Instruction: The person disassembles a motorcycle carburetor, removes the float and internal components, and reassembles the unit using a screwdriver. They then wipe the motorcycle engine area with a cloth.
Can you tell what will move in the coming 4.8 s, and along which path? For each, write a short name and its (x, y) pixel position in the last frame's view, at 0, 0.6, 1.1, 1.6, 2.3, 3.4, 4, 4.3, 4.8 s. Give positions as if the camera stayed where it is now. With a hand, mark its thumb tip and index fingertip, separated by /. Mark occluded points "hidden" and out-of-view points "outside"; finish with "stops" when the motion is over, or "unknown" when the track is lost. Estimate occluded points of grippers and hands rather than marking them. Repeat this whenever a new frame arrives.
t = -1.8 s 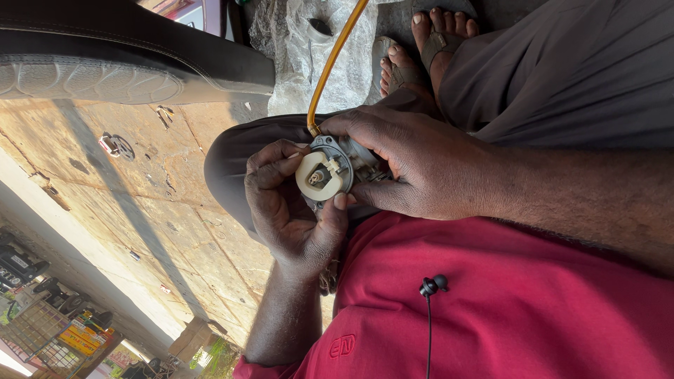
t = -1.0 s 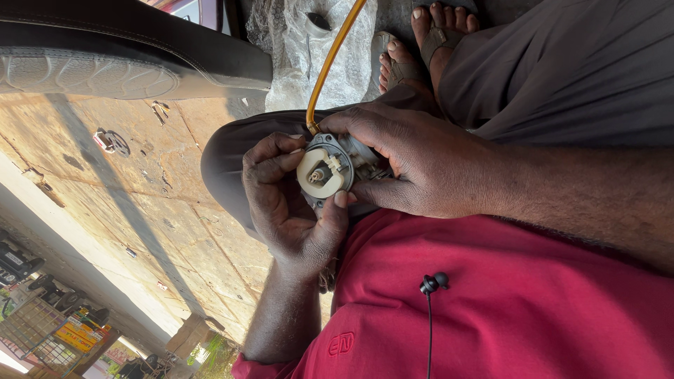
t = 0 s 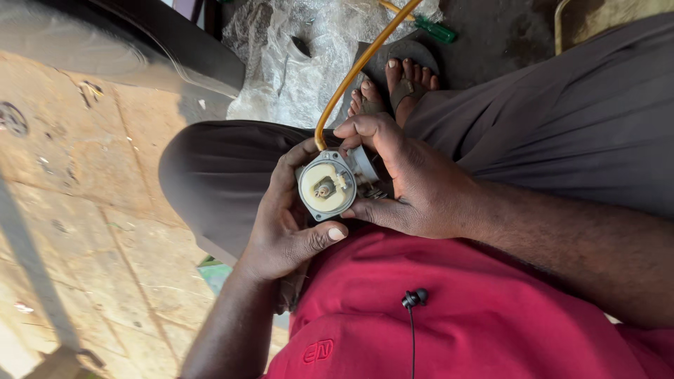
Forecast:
carburetor body with cream float and yellow hose: (329, 186) (262, 177) (41, 122) (47, 118) (53, 91) (155, 175) (198, 179) (212, 170) (220, 167)
thin metal float pin: hidden hidden hidden hidden hidden (203, 173) (196, 195) (212, 184) (219, 178)
left hand: (344, 235)/(319, 137) (297, 217)/(259, 149) outside/(68, 109) outside/(79, 102) (1, 106)/(87, 84) (163, 190)/(148, 163) (181, 184)/(190, 158) (196, 175)/(205, 152) (216, 173)/(210, 142)
right hand: (344, 215)/(337, 131) (280, 222)/(246, 110) (628, 162)/outside (247, 26)/(241, 20) outside (217, 185)/(205, 170) (208, 199)/(201, 193) (224, 185)/(217, 181) (232, 186)/(226, 176)

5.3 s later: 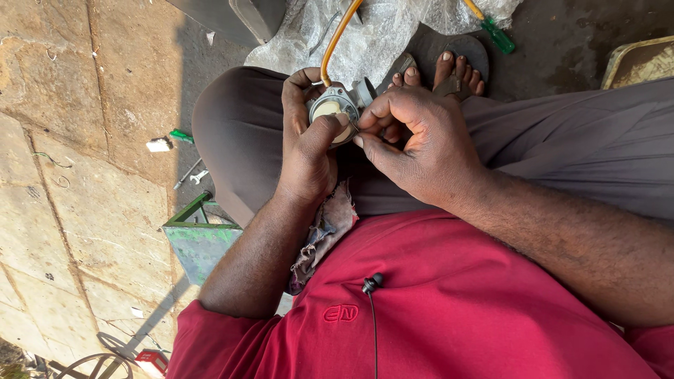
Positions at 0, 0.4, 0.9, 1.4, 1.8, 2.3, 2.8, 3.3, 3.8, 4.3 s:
left hand: (339, 122)/(319, 72) (341, 121)/(322, 73) (339, 122)/(322, 73) (338, 124)/(321, 74) (344, 126)/(324, 72) (333, 123)/(326, 66) (327, 122)/(320, 65) (279, 93)/(317, 65) (284, 100)/(315, 65) (291, 105)/(316, 64)
right hand: (360, 140)/(367, 126) (360, 143)/(368, 128) (364, 145)/(371, 125) (362, 147)/(361, 110) (363, 146)/(355, 108) (364, 137)/(357, 107) (359, 135)/(353, 108) (346, 151)/(348, 74) (344, 151)/(352, 66) (344, 145)/(340, 73)

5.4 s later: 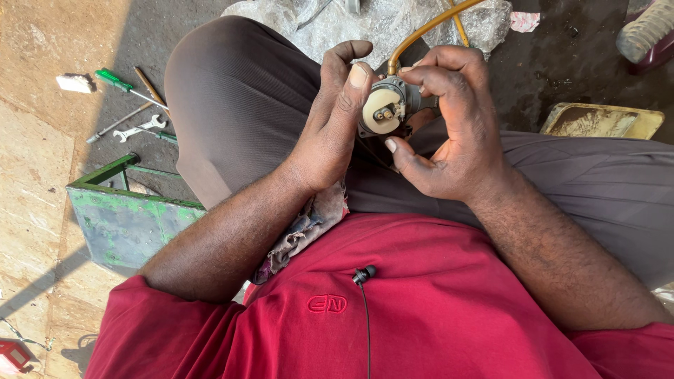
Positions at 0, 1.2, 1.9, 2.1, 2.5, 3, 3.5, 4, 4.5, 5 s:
carburetor body with cream float and yellow hose: (386, 107) (296, 44) (298, 37) (301, 63) (347, 99) (358, 108) (378, 116) (388, 121) (392, 119) (393, 113)
metal float bowl with grey drain hose: (352, 5) (352, 5) outside (473, 50) (608, 210) outside (617, 165) (604, 157) (633, 156) (472, 119)
left hand: (357, 77)/(363, 47) (190, 5)/outside outside (234, 26)/outside (295, 66)/(338, 37) (285, 76)/(356, 51) (322, 80)/(385, 63) (353, 129)/(388, 71) (355, 145)/(390, 68) (360, 123)/(393, 62)
right hand: (396, 137)/(409, 75) (371, 27)/outside outside (482, 49)/(466, 18) outside/(634, 204) outside outside/(605, 184) outside/(580, 154) outside/(579, 149) (402, 187)/(469, 132)

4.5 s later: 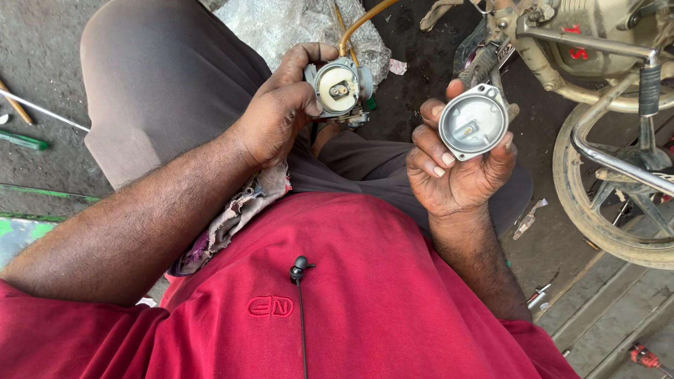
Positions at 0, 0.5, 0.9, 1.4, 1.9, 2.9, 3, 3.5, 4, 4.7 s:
carburetor body with cream float and yellow hose: (339, 88) (339, 85) (338, 77) (338, 78) (332, 82) (330, 99) (332, 99) (352, 75) (332, 23) (320, 3)
metal float bowl with grey drain hose: (473, 123) (375, 102) (355, 86) (393, 72) (334, 79) (343, 90) (345, 90) (340, 78) (317, 21) outside
left hand: (313, 104)/(335, 53) (316, 88)/(338, 48) (316, 73)/(334, 48) (314, 63)/(332, 42) (315, 57)/(335, 39) (319, 73)/(340, 54) (317, 72)/(339, 55) (311, 38)/(337, 42) outside outside
right hand: (515, 144)/(457, 98) (357, 128)/(397, 91) (333, 109)/(383, 75) (389, 77)/(418, 67) (301, 107)/(353, 59) (324, 129)/(343, 61) (325, 128)/(342, 62) (373, 106)/(384, 34) outside outside

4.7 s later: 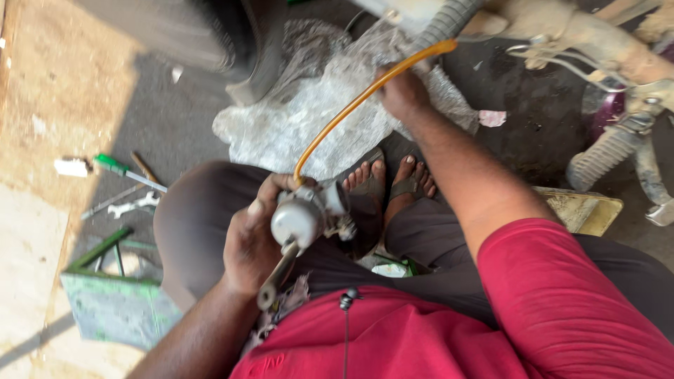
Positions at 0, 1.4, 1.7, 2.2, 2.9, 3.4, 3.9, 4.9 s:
carburetor body with cream float and yellow hose: (317, 213) (353, 296) (354, 295) (354, 294) (358, 295) (359, 298) (359, 298) (359, 304)
metal float bowl with grey drain hose: (297, 222) (342, 284) (345, 283) (346, 282) (351, 283) (352, 284) (352, 286) (354, 290)
small metal screw: hidden (364, 288) (363, 283) (361, 276) (367, 274) (370, 278) stops
left hand: (255, 204)/(298, 187) (323, 258)/(351, 249) (327, 259)/(356, 248) (328, 260)/(357, 246) (339, 268)/(361, 247) (343, 269)/(363, 249) (342, 270)/(362, 251) (341, 279)/(360, 254)
right hand: (366, 80)/(372, 73) (374, 292)/(376, 287) (366, 287)/(369, 285) (375, 285)/(367, 280) (380, 283)/(378, 277) stops

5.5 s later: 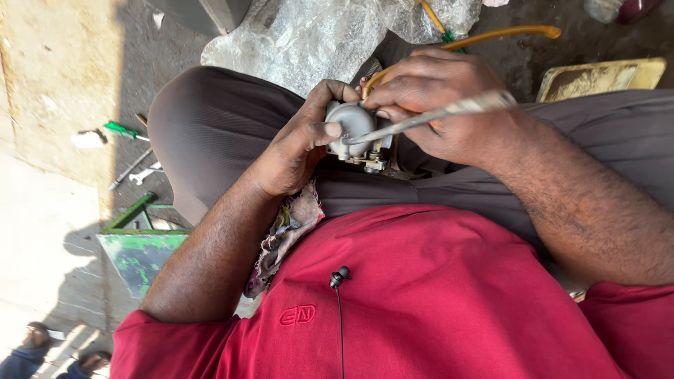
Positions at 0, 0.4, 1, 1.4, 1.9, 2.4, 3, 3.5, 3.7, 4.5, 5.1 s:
carburetor body with cream float and yellow hose: (361, 145) (364, 146) (365, 147) (366, 146) (366, 146) (364, 149) (367, 146) (361, 134) (356, 127) (385, 135) (389, 135)
metal float bowl with grey drain hose: (350, 128) (351, 131) (354, 133) (353, 132) (354, 133) (354, 135) (358, 129) (352, 119) (347, 111) (378, 117) (382, 116)
left hand: (338, 129)/(357, 100) (337, 131)/(355, 105) (340, 133)/(357, 107) (341, 133)/(357, 109) (340, 134)/(357, 109) (340, 135)/(357, 112) (346, 130)/(363, 106) (338, 122)/(354, 103) (343, 108)/(353, 89) (364, 114)/(384, 95) (372, 115)/(387, 94)
right hand: (380, 116)/(375, 101) (382, 122)/(380, 104) (384, 126)/(377, 110) (385, 126)/(375, 109) (387, 125)/(380, 112) (388, 127)/(383, 112) (404, 125)/(395, 107) (417, 116)/(399, 110) (421, 118)/(407, 108) (424, 115)/(412, 101) (426, 112)/(416, 100)

